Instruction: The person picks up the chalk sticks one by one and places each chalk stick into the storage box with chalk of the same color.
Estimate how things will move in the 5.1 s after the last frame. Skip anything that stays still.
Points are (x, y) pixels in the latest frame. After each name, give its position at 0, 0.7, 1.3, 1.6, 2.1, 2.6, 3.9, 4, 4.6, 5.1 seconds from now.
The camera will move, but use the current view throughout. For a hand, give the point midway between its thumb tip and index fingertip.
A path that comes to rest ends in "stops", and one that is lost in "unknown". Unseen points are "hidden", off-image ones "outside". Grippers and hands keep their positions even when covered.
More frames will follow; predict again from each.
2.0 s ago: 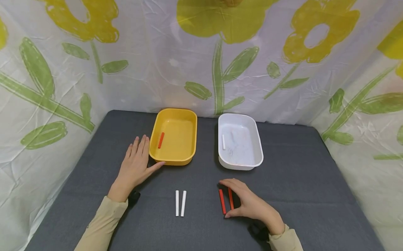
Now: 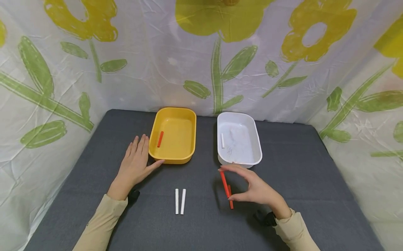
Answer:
red chalk stick: (225, 184) (224, 150) (200, 130) (187, 127) (172, 127) (170, 134) (171, 140) stops
right hand: (221, 183) (219, 148) (196, 129) (182, 127) (168, 126) (165, 134) (163, 137) (164, 135) (172, 127) (185, 128)

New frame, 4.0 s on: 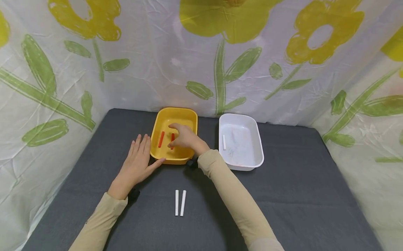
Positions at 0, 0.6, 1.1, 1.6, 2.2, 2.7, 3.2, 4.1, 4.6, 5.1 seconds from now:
right hand: (165, 135) (174, 128) (186, 129) (208, 140) (230, 168) (233, 186) (231, 196) (227, 198) stops

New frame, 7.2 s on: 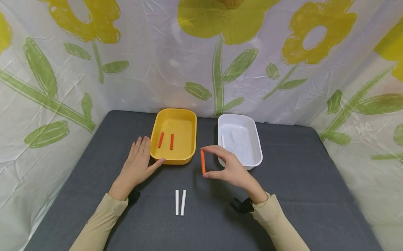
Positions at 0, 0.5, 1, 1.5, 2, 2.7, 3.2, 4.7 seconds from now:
orange-red chalk stick: (203, 162) (189, 146) (184, 140) (181, 139) (178, 143) stops
right hand: (199, 162) (185, 146) (179, 139) (176, 139) (174, 143) (172, 143) (169, 141) (204, 117)

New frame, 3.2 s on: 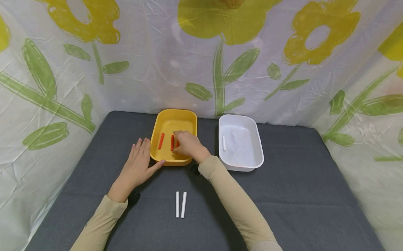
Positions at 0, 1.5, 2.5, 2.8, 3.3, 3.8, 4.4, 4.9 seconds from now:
right hand: (170, 142) (204, 118) (252, 138) (250, 149) (251, 156) stops

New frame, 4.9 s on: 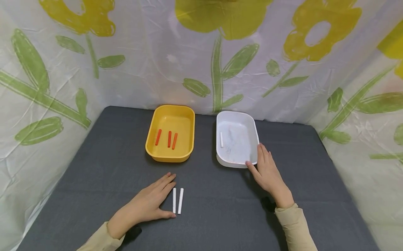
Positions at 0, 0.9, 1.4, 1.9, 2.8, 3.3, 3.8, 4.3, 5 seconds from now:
white chalk stick: (174, 200) (175, 199) (184, 183) (195, 165) (224, 126) (238, 124) (240, 132) (239, 137) (236, 145)
left hand: (173, 198) (174, 197) (183, 184) (193, 166) (222, 126) (235, 125) (237, 131) (236, 136) (233, 144)

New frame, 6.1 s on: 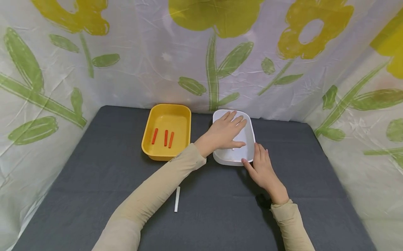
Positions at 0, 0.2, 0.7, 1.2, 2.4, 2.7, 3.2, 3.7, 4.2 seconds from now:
white chalk stick: (177, 199) (177, 199) (177, 199) (177, 199) (178, 198) (178, 198) (177, 197) (179, 191) (190, 182)
left hand: (241, 133) (239, 136) (207, 157) (185, 185) (177, 198) (177, 198) (177, 196) (178, 190) (188, 181)

